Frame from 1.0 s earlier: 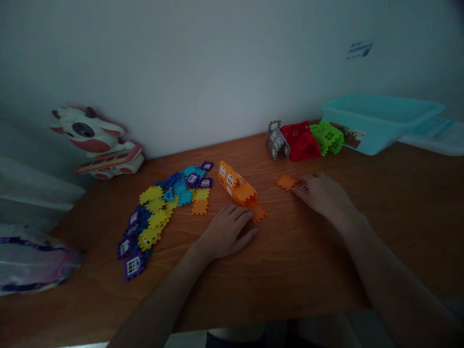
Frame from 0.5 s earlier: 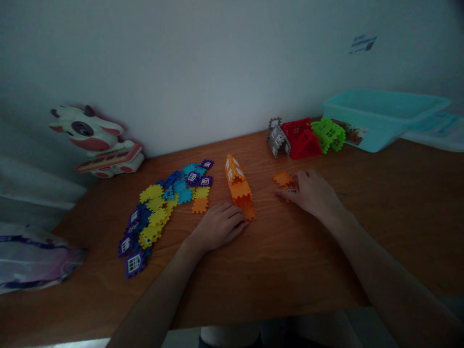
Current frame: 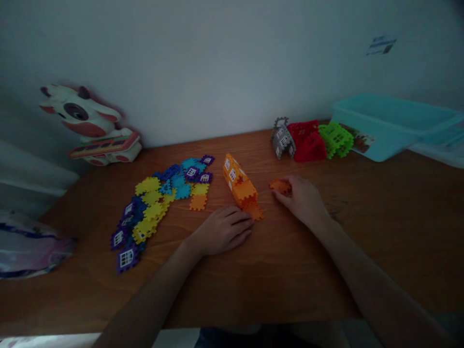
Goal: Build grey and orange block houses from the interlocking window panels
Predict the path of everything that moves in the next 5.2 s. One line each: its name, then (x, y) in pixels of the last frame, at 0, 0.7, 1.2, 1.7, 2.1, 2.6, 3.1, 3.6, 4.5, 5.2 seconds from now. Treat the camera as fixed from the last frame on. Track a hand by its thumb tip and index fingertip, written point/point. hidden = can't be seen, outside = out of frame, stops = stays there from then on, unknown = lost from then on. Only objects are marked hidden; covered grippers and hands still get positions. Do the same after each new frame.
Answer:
plain orange panel: (280, 186) (280, 178) (242, 216) (236, 230) (244, 233) (240, 228) (233, 223) (230, 223) (219, 204) (239, 224)
orange window panel: (295, 196) (295, 196) (295, 196) (292, 200) (272, 194) (257, 210) (256, 213) (254, 214) (252, 215) hidden
left hand: (249, 232)/(253, 225) (249, 222)/(251, 213) (247, 213)/(248, 210) (251, 231)/(239, 234) (253, 236)/(251, 231) (246, 227)/(253, 226) (239, 226)/(249, 225) (237, 225)/(246, 227) (231, 202)/(236, 208) (249, 229)/(244, 220)
right hand: (275, 190)/(279, 183) (280, 182)/(284, 164) (266, 213)/(264, 190) (290, 207)/(294, 193) (273, 196)/(273, 194) (261, 212)/(262, 209) (258, 215)/(259, 214) (256, 214)/(258, 214) (254, 224)/(252, 213) (251, 215)/(244, 212)

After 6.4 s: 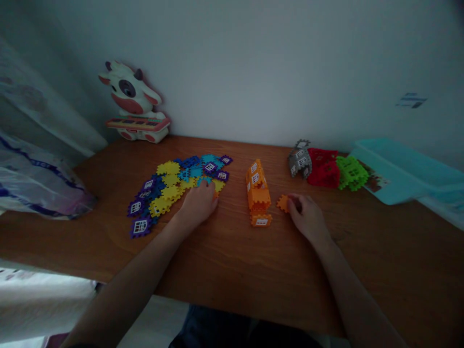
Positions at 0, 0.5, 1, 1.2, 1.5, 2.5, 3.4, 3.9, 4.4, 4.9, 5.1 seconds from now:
plain orange panel: (285, 203) (287, 206) (288, 207) (288, 207) (287, 208) (287, 203) (287, 208) (290, 205) (276, 209) (267, 208) (261, 210)
orange window panel: (261, 221) (261, 221) (261, 221) (261, 221) (261, 221) (261, 221) (261, 221) (261, 221) (261, 221) (255, 216) (249, 214)
plain orange panel: hidden (213, 195) (206, 202) (204, 204) (204, 202) (223, 199) (236, 194) (248, 206) (251, 208) (248, 203) (246, 198)
right hand: (288, 200)/(286, 198) (280, 209)/(283, 198) (281, 208)/(282, 201) (281, 208)/(282, 202) (280, 207)/(282, 203) (280, 201)/(283, 196) (282, 209)/(286, 196) (290, 200)/(285, 188) (276, 218)/(273, 201) (265, 219)/(270, 205) (257, 220)/(265, 205)

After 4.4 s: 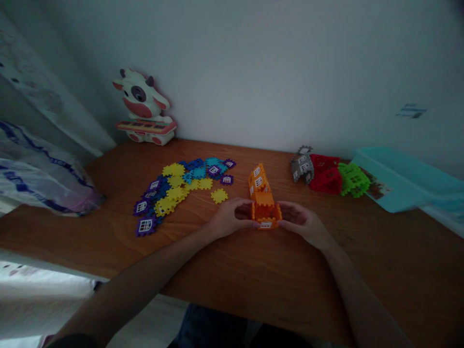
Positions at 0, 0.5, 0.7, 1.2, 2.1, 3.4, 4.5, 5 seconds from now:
plain orange panel: (278, 213) (270, 212) (263, 213) (266, 214) hidden (287, 220) (279, 222) (279, 218)
orange window panel: (265, 224) (258, 219) (252, 217) (255, 218) (268, 227) (266, 237) stops
plain orange panel: (254, 211) (251, 206) (249, 201) (250, 213) (251, 237) (243, 220) (248, 218) (249, 216)
left hand: (260, 228)/(258, 206) (259, 214)/(264, 202) (252, 204)/(261, 199) (250, 204)/(254, 197) (254, 228)/(264, 225) (245, 232)/(251, 219) (244, 233)/(250, 209) (248, 226)/(248, 204)
right hand: (279, 222)/(276, 204) (268, 222)/(273, 209) (260, 223)/(268, 208) (267, 223)/(265, 208) (265, 231)/(265, 232) (288, 227)/(285, 213) (281, 232)/(278, 213) (283, 226)/(282, 206)

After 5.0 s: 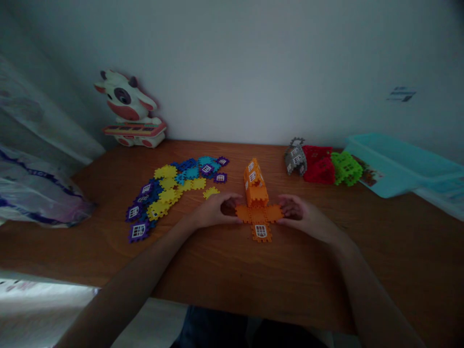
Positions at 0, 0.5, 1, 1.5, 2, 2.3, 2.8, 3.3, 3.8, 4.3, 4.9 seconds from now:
orange block house: (255, 186) (251, 185) (240, 189) (248, 196) (246, 194) (247, 194) stops
plain orange panel: (274, 213) (272, 202) (266, 203) (274, 203) (277, 202) (276, 202) (276, 203) (276, 204) (276, 206) (276, 206) (272, 206)
orange window panel: (261, 231) (271, 227) (271, 228) (288, 224) (286, 214) (287, 217) (288, 223) (289, 230) stops
plain orange panel: (244, 213) (257, 212) (257, 217) (273, 219) (270, 214) (270, 213) (271, 213) (272, 220) stops
left hand: (243, 223)/(243, 201) (247, 215)/(254, 208) (250, 214)/(253, 210) (250, 220)/(240, 213) (253, 225)/(260, 210) (253, 223)/(261, 207) (252, 221)/(263, 207) (249, 220)/(264, 207) (248, 219)/(264, 207) stops
right hand: (278, 220)/(276, 200) (274, 203)/(271, 193) (266, 204)/(262, 194) (276, 201)/(271, 192) (264, 215)/(270, 193) (264, 215)/(268, 195) (264, 215)/(268, 198) (274, 207)/(268, 199) (269, 202)/(265, 201) (267, 205)/(265, 203) (266, 206)/(269, 209)

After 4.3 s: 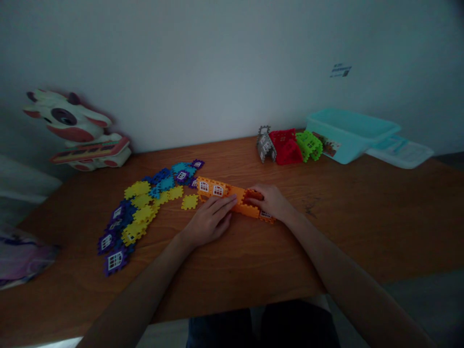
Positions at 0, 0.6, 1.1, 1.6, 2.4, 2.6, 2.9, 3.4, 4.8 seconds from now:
orange block house: (223, 193) (223, 195) (223, 194) (223, 192) (220, 190) (220, 189) (219, 189) (218, 186) (223, 179)
plain orange panel: (254, 195) (251, 197) (251, 195) (249, 196) (247, 197) (247, 197) (247, 197) (241, 197) (237, 195)
orange window panel: (267, 216) (267, 216) (267, 216) (267, 216) (267, 216) (258, 214) (253, 211) (243, 212) (231, 210)
plain orange panel: (250, 211) (251, 212) (250, 211) (250, 208) (241, 209) (241, 209) (241, 209) (232, 209) hidden
left hand: (228, 215)/(240, 200) (226, 215)/(240, 200) (226, 215)/(240, 199) (227, 216)/(240, 199) (224, 212)/(233, 199) (224, 212)/(232, 199) (223, 211)/(231, 197) (232, 219)/(233, 200) (230, 218)/(235, 203)
right hand: (246, 197)/(244, 195) (246, 198)/(249, 200) (245, 196)/(246, 198) (242, 207)/(247, 205) (267, 217)/(271, 207) (266, 222)/(267, 210) (259, 213)/(263, 205) (250, 211)/(246, 205) (236, 212)/(236, 211)

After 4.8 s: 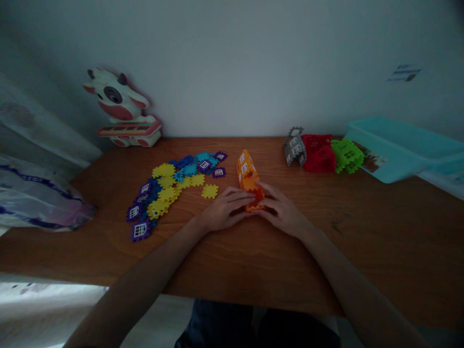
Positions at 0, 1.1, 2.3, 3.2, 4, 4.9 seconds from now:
left hand: (250, 215)/(257, 201) (250, 211)/(256, 199) (251, 212)/(256, 199) (250, 209)/(254, 197) (251, 218)/(253, 186) (245, 216)/(251, 186)
right hand: (256, 211)/(255, 209) (259, 207)/(253, 203) (261, 208)/(258, 203) (256, 207)/(251, 202) (255, 213)/(255, 211) (259, 215)/(252, 189)

